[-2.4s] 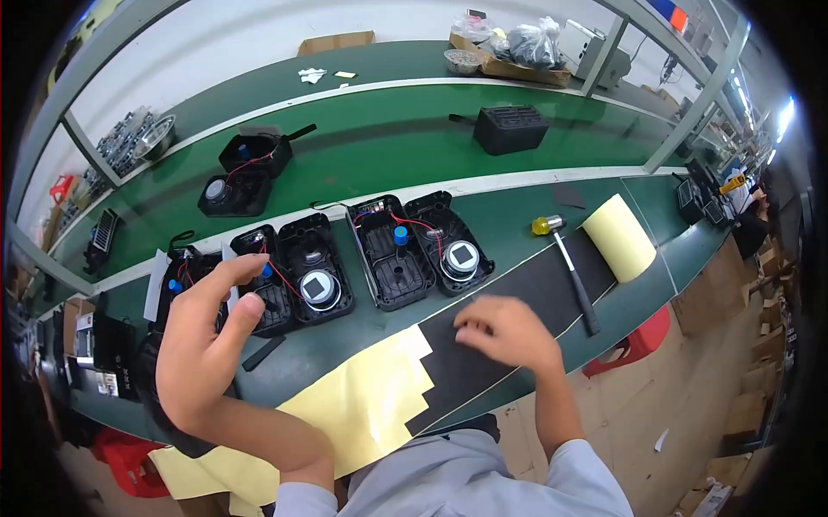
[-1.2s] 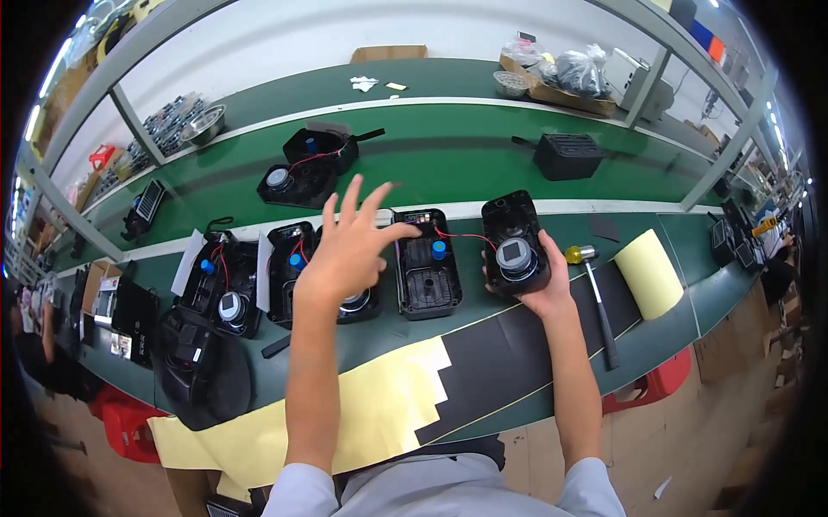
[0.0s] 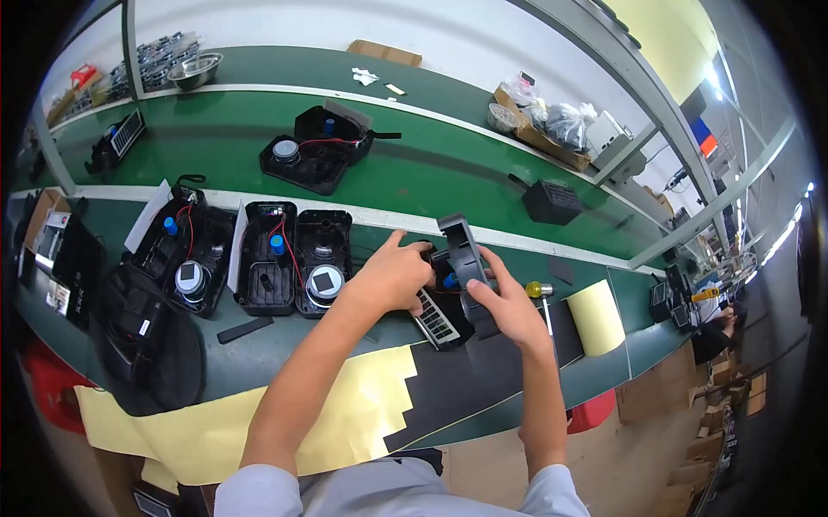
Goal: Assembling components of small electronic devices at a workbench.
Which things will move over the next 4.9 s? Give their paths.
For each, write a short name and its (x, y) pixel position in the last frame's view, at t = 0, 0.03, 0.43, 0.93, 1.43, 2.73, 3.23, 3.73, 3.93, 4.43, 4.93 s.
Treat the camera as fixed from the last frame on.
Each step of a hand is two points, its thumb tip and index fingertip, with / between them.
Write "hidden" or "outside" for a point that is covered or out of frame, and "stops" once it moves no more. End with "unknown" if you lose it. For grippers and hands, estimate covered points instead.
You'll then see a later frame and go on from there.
black speaker housing with solar panel: (453, 291) (451, 291) (426, 285) (426, 287) (412, 271) (451, 259) (447, 270) (480, 293) (467, 284) (457, 290) (462, 283)
left hand: (409, 315)/(430, 287) (408, 316)/(429, 289) (390, 271)/(387, 255) (405, 270)/(407, 238) (386, 247)/(393, 210) (391, 290)/(393, 286) (392, 266)/(391, 263) (435, 275)/(423, 286) (411, 262)/(399, 271) (397, 275)/(386, 291) (413, 273)/(403, 294)
right hand: (472, 282)/(478, 250) (468, 284)/(476, 250) (450, 297)/(463, 246) (446, 303)/(460, 251) (440, 311)/(452, 256) (443, 332)/(451, 274) (434, 345)/(449, 289) (495, 269)/(494, 287) (489, 275)/(486, 285) (472, 289)/(467, 296) (472, 249)/(467, 264)

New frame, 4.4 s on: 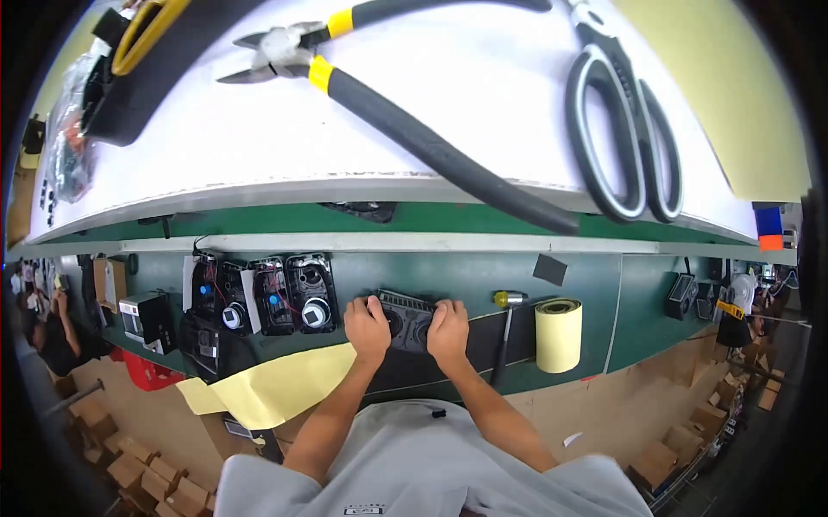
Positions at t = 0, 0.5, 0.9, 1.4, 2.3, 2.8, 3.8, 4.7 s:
black speaker housing with solar panel: (406, 322) (418, 318) (420, 306) (420, 308) (419, 324) (421, 321) (569, 194) (608, 218)
left hand: (372, 290)/(369, 296) (387, 286)/(385, 293) (392, 288)/(389, 290) (390, 379)/(379, 353) (398, 277)/(393, 270) (393, 284)/(385, 292) (341, 339)/(339, 340) (347, 365)/(328, 355)
right hand: (438, 298)/(438, 297) (443, 261)/(445, 264) (441, 249)/(443, 255) (458, 259)/(458, 264) (414, 288)/(422, 284) (416, 300)/(424, 304) (543, 187)/(551, 165) (384, 383)/(369, 371)

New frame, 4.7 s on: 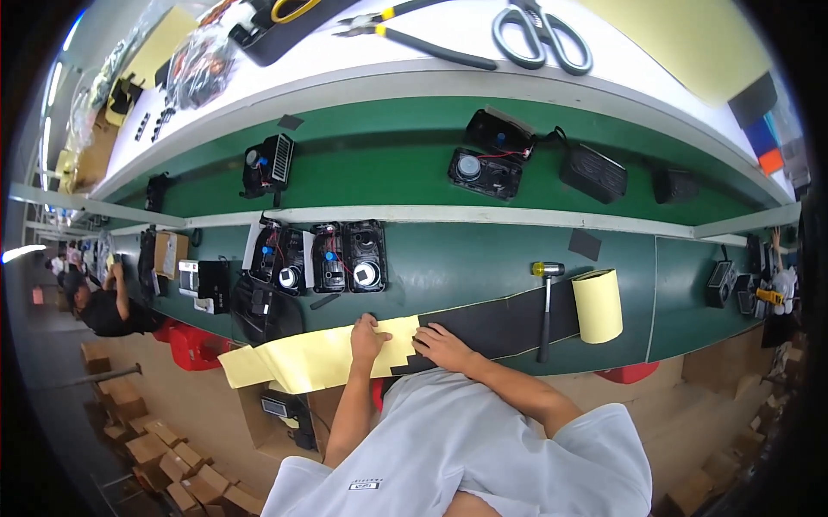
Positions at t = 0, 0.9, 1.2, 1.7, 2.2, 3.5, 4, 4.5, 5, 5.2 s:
black speaker housing with solar panel: (492, 154) (497, 174) (496, 181) (503, 196) (496, 196) (496, 261) (497, 263) (497, 263) (483, 262) (480, 260)
left hand: (391, 338)/(373, 326) (390, 341)/(372, 331) (387, 335)/(374, 328) (493, 169)/(490, 150) (486, 186)/(490, 178) (455, 279)/(449, 261) (469, 263)/(479, 241) (474, 263)/(483, 251) (455, 257)/(460, 248) (462, 262)/(455, 245)
right hand: (424, 355)/(411, 340) (488, 173)/(493, 171) (500, 166)/(506, 169) (504, 327)/(509, 325) (507, 281)/(508, 278) (533, 257)/(529, 249) (527, 259)/(511, 253) (520, 253)/(515, 247) (488, 266)/(515, 240) (479, 273)/(509, 239)

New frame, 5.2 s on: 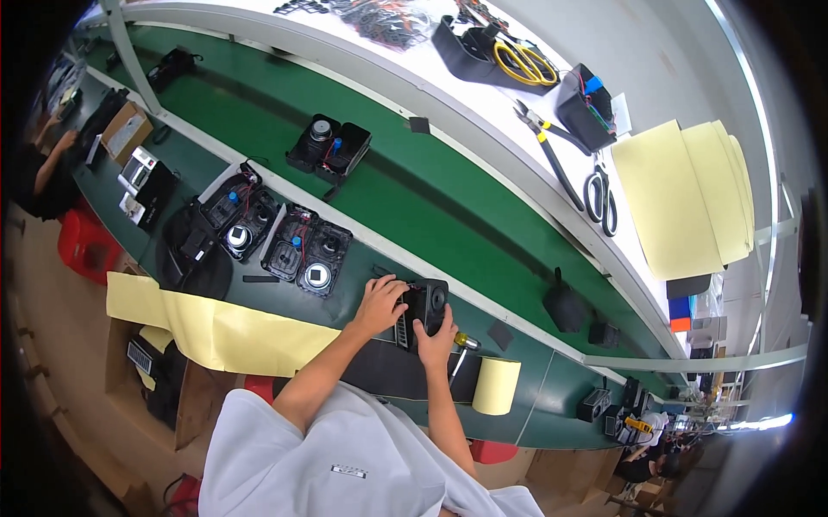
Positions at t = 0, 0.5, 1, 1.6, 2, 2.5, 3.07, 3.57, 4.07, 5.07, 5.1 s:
left hand: (405, 306)/(406, 290) (414, 308)/(409, 288) (403, 301)/(396, 282) (405, 293)/(399, 283) (408, 290)/(401, 282) (408, 290)/(403, 280) (409, 288)/(407, 281) (407, 297)/(405, 290) stops

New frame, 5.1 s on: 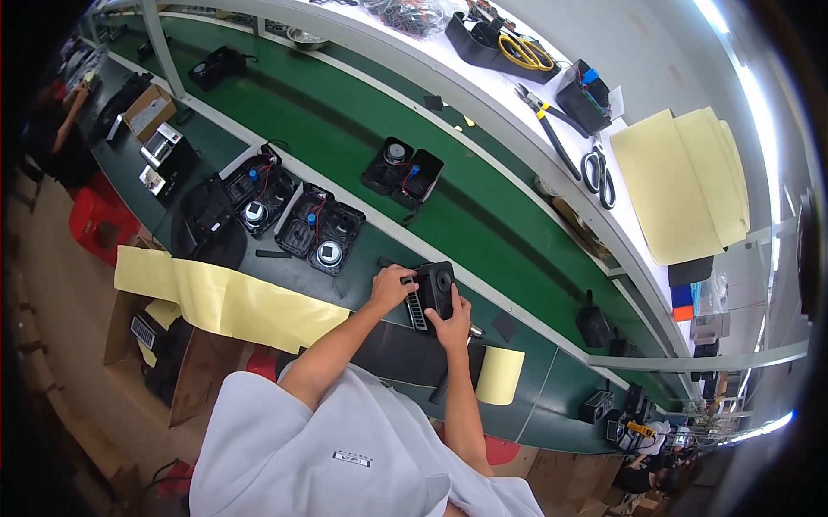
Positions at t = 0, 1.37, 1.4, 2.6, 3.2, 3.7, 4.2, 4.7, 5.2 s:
black speaker housing with solar panel: (431, 295) (425, 291) (425, 290) (421, 311) (418, 311) (426, 324) (536, 250) (529, 267) (522, 257)
black speaker housing with solar panel: (402, 173) (402, 173) (402, 173) (402, 173) (402, 173) (402, 173) (402, 173) (402, 173) (459, 168)
left hand: (417, 288)/(415, 274) (399, 273)/(404, 268) (399, 272)/(403, 268) (419, 266)/(405, 275) (417, 273)/(404, 279) (422, 281)/(413, 280) (351, 299)/(353, 287) (310, 314)/(293, 311) (310, 319)/(295, 314)
right hand: (425, 310)/(456, 284) (413, 313)/(446, 281) (412, 313)/(446, 281) (436, 298)/(444, 295) (430, 299)/(437, 305) (424, 306)/(422, 303) (521, 265)/(552, 255) (500, 276)/(523, 264) (452, 215)/(446, 208)

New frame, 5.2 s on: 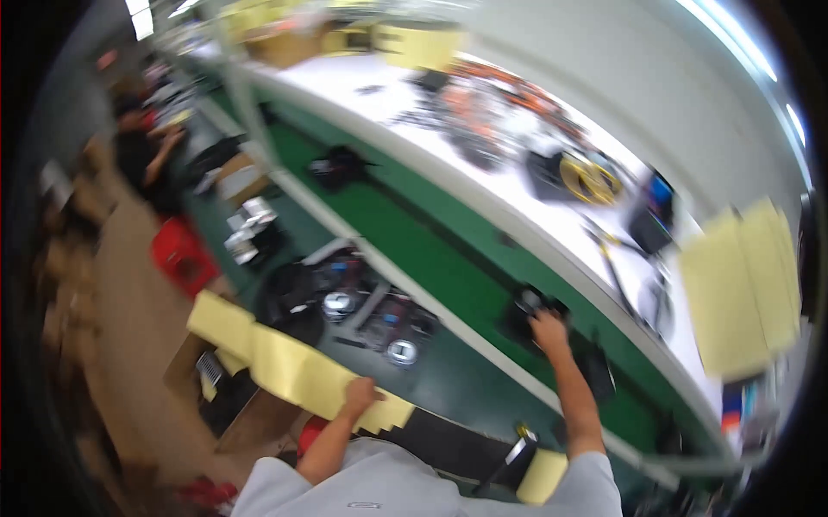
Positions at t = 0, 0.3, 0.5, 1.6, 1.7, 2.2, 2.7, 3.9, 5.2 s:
black speaker housing with solar panel: (534, 319) hidden hidden (458, 406) (458, 406) (458, 406) (458, 406) (490, 383) (523, 388)
left hand: (384, 400)/(370, 392) (406, 397)/(395, 390) (408, 393)/(397, 391) (406, 430)/(420, 408) (406, 432)/(420, 405) (403, 405)/(411, 374) (388, 400)/(410, 372) (376, 405)/(397, 381) (489, 401)/(491, 394)
right hand: (535, 325)/(531, 318) (545, 329)/(541, 323) (557, 323)/(560, 325) (516, 362)/(515, 372) (524, 368)/(529, 370) (411, 437)/(396, 414) (406, 433)/(392, 421) (505, 399)/(522, 392) (518, 397)/(504, 385)

